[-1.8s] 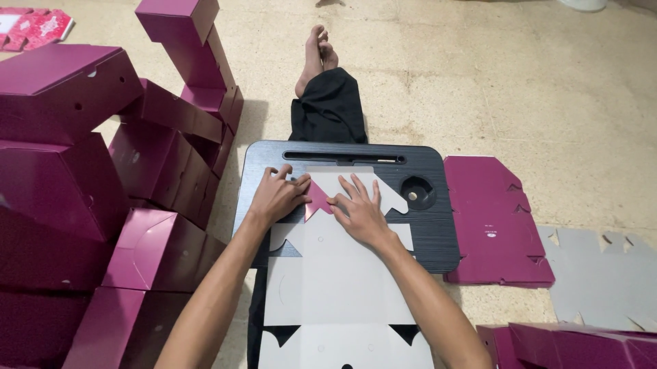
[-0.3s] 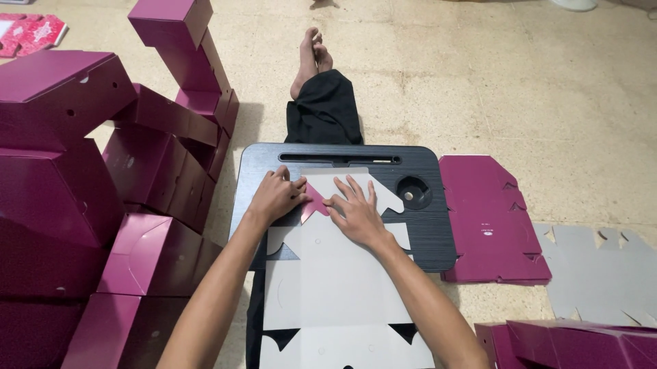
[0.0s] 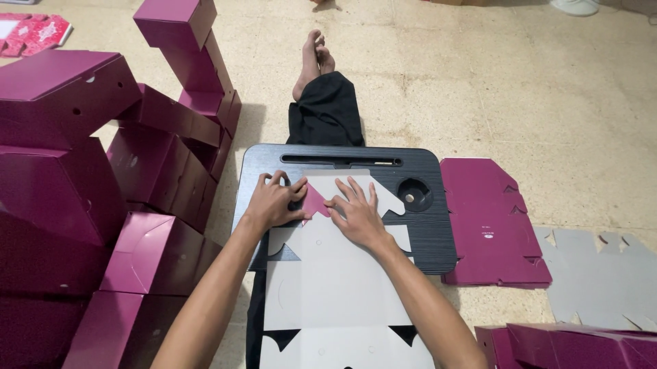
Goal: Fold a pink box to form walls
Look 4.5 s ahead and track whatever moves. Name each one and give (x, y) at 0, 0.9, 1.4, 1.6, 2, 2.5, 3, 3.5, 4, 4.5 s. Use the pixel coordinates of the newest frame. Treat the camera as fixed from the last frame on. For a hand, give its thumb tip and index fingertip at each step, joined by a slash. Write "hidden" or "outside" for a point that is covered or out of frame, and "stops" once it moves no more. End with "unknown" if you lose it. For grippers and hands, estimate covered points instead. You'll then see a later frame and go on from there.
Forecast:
flat pink and white cardboard box blank: (339, 263) (339, 265) (340, 265) (340, 265) (340, 265) (340, 266) (340, 264) (342, 267) (345, 254) (343, 248)
left hand: (308, 217)/(305, 192) (307, 219)/(308, 193) (311, 228)/(308, 193) (309, 208)/(307, 193) (309, 224)/(308, 193) (309, 208)/(308, 190) (310, 219)/(310, 185) (318, 230)/(309, 176) (304, 202)/(287, 160) (284, 219)/(303, 211)
right hand: (327, 210)/(328, 209) (328, 211)/(328, 209) (329, 210)/(329, 209) (328, 211)/(329, 209) (328, 211)/(329, 210) (328, 211)/(329, 210) (330, 210)/(331, 209) (362, 200)/(359, 190) (391, 201)/(403, 194) (402, 216)/(395, 219)

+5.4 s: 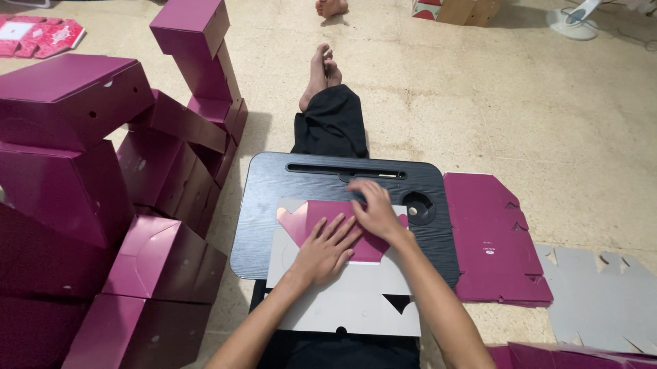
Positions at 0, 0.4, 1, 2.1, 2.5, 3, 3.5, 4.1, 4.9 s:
right hand: (354, 204)/(347, 190) (307, 198)/(334, 161) (310, 200)/(335, 161) (367, 206)/(394, 175) (372, 206)/(393, 178) (323, 199)/(334, 161) (314, 201)/(334, 165) (375, 206)/(402, 173) (306, 200)/(330, 161)

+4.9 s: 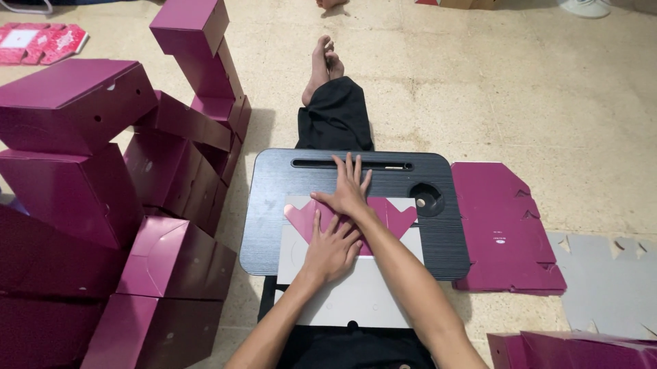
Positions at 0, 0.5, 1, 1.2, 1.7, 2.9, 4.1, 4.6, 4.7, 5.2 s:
flat pink and white cardboard box blank: (350, 252) (349, 253) (352, 254) (353, 254) (352, 255) (350, 235) stops
left hand: (362, 242)/(364, 232) (359, 241)/(370, 224) (373, 265)/(373, 226) (377, 264)/(374, 226) (373, 248)/(371, 221) (382, 244)/(382, 216) (366, 217)/(367, 204) stops
right hand: (312, 196)/(335, 156) (355, 199)/(378, 158) (385, 194)/(406, 167) (402, 198)/(412, 182) (418, 229)/(424, 212) (396, 229)/(411, 204) (379, 212)/(372, 200) (380, 192)/(398, 167) (381, 193)/(397, 163) (380, 216)/(395, 174)

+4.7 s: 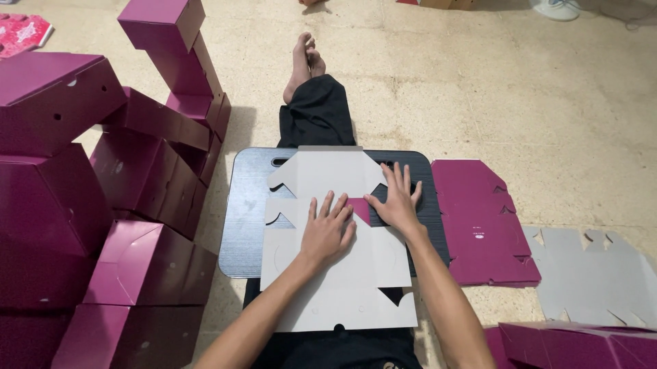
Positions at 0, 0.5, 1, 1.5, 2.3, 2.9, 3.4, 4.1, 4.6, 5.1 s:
right hand: (365, 198)/(380, 167) (365, 221)/(379, 178) (364, 195)/(384, 163) (364, 217)/(381, 177) (368, 196)/(391, 164) (366, 218)/(385, 174) (363, 219)/(382, 177) (361, 216)/(381, 176) (362, 216)/(365, 204) (362, 217)/(365, 204)

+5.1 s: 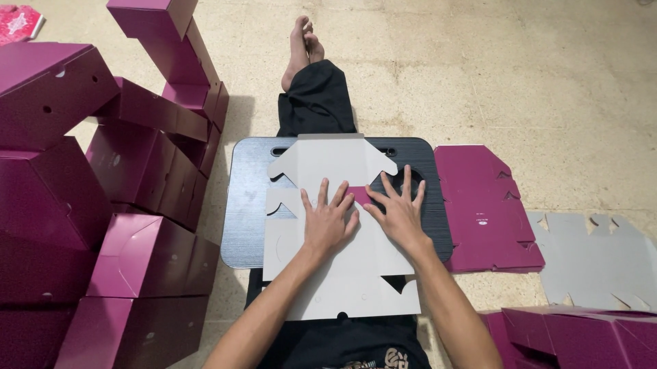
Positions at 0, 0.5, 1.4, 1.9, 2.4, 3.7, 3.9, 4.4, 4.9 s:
left hand: (356, 212)/(354, 196) (358, 214)/(355, 197) (345, 206)/(338, 176) (339, 204)/(345, 188) (325, 195)/(330, 187) (310, 218)/(314, 204) (309, 219)/(315, 206) (308, 218)/(314, 206) (298, 200)/(303, 198)
right hand: (363, 205)/(366, 192) (361, 222)/(367, 209) (334, 251)/(331, 225) (329, 218)/(332, 189) (321, 216)/(328, 185) (334, 213)/(325, 188) (330, 213)/(322, 194) (320, 210)/(323, 193) (319, 210)/(323, 192)

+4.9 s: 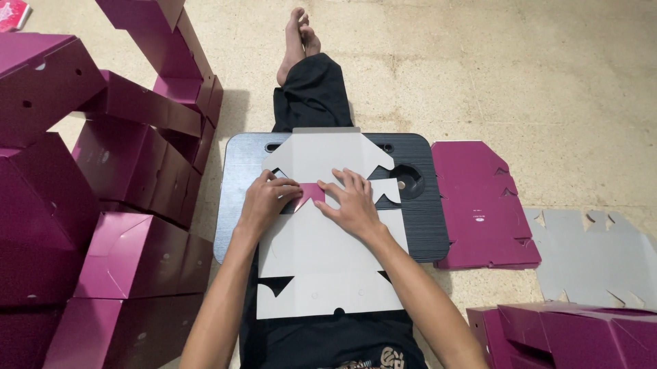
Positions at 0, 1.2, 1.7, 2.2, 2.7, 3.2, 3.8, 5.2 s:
left hand: (295, 194)/(300, 191) (299, 210)/(297, 194) (294, 196)/(296, 192) (300, 199)/(298, 191) (299, 206)/(301, 192) (300, 210)/(298, 196) (302, 210)/(300, 197) (317, 231)/(290, 207)
right hand: (316, 203)/(320, 186) (318, 201)/(321, 185) (317, 199)/(319, 184) (318, 200)/(321, 185) (319, 200)/(321, 185) (319, 200)/(322, 185) (321, 198)/(322, 185) (339, 207)/(332, 188)

